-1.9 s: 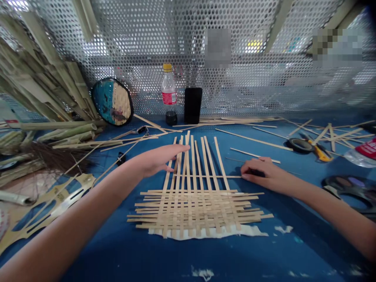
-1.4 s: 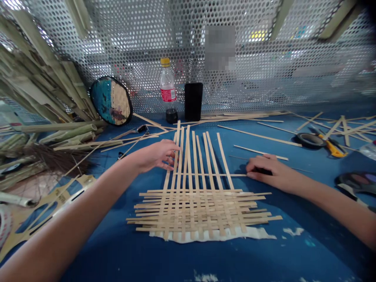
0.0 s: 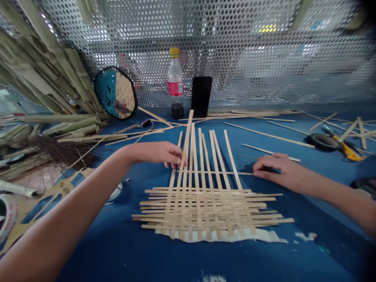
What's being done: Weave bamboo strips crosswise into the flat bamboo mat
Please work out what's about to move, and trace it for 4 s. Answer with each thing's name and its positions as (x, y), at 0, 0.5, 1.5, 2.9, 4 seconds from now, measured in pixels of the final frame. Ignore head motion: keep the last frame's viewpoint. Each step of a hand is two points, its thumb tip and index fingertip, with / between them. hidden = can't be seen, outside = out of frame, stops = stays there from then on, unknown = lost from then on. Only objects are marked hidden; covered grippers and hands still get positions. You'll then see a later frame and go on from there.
thin bamboo strip: (214, 172) (207, 172) (207, 175) (206, 183) (201, 188)
left hand: (184, 165)/(185, 169) (174, 171)/(179, 163) (201, 185)/(195, 175) (203, 194)/(199, 190) (186, 194)/(184, 182)
right hand: (252, 173)/(255, 177) (241, 172)/(243, 177) (222, 180)/(214, 176) (212, 187)/(209, 188) (223, 180)/(211, 183)

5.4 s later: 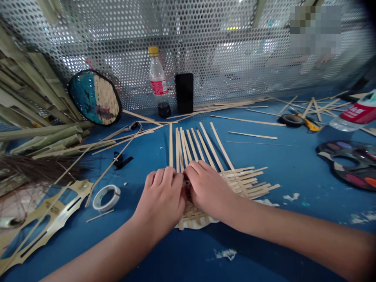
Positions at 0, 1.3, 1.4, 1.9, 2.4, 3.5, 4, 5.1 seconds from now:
thin bamboo strip: (210, 175) (201, 176) (201, 176) (199, 178) (199, 179) (196, 182) (196, 184) (199, 182)
left hand: (179, 187)/(178, 185) (163, 179)/(164, 184) (166, 180)/(166, 181) (198, 209)/(195, 179) (193, 203)/(194, 181) (190, 183)/(188, 181) (190, 183)/(189, 185) (193, 185)/(199, 183)
right hand: (192, 180)/(188, 183) (185, 186)/(182, 183) (186, 182)/(181, 182) (210, 186)/(199, 165) (216, 180)/(203, 173) (207, 180)/(206, 180) (207, 182)/(207, 183) (206, 180)/(202, 183)

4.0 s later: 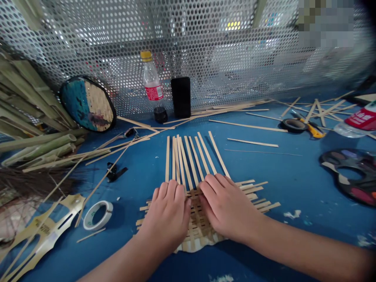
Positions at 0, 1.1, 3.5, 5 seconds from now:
left hand: (185, 198)/(184, 200) (189, 200)/(195, 197) unknown

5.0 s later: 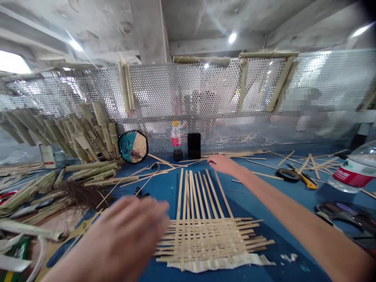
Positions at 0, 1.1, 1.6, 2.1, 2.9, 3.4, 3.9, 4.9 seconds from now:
thin bamboo strip: hidden hidden hidden hidden (221, 158) (204, 142) (256, 149) (185, 223)
right hand: (210, 164)/(208, 164) (223, 155)/(223, 158) (237, 158)/(233, 156) (235, 164)/(238, 165) (229, 159)/(228, 160) (239, 139)/(236, 141) (295, 137)/(297, 123) (200, 168)/(204, 180)

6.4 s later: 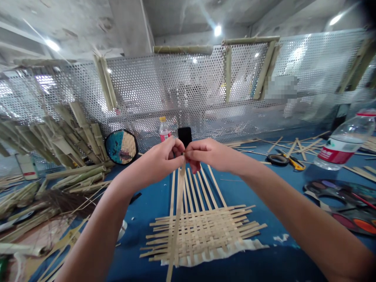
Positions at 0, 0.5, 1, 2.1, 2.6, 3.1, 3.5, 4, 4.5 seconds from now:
thin bamboo strip: (177, 213) (187, 214) (189, 215) (191, 203) (187, 184) (187, 175) (193, 160) (192, 152) (193, 143)
left hand: (187, 157)/(183, 157) (185, 154)/(183, 154) (186, 158)/(184, 156) (181, 139)/(178, 144) (187, 150)/(179, 154) (188, 146)/(182, 150) (191, 143)/(186, 145) (192, 144)/(187, 152) (193, 146)/(190, 153)
right hand: (186, 156)/(190, 165) (188, 152)/(191, 161) (189, 152)/(190, 160) (183, 148)/(187, 155) (183, 151)/(187, 157) (185, 154)/(191, 158) (188, 142)/(194, 151) (191, 151)/(198, 156) (194, 150)/(201, 153)

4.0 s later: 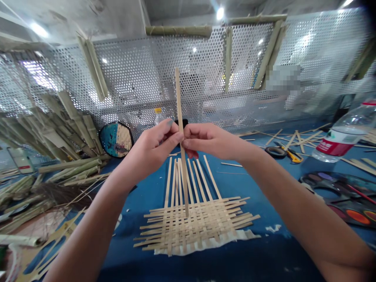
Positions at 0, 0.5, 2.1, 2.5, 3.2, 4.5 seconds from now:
thin bamboo strip: (182, 143) (183, 134) (206, 133) (209, 116) (229, 170) (230, 193)
thin bamboo sliver: hidden (181, 129) hidden hidden (130, 173) (130, 173)
right hand: (182, 143)/(189, 148) (185, 141)/(192, 144) (207, 129)/(207, 127) (216, 123)/(214, 120) (241, 168)/(241, 171) (236, 192)/(234, 195)

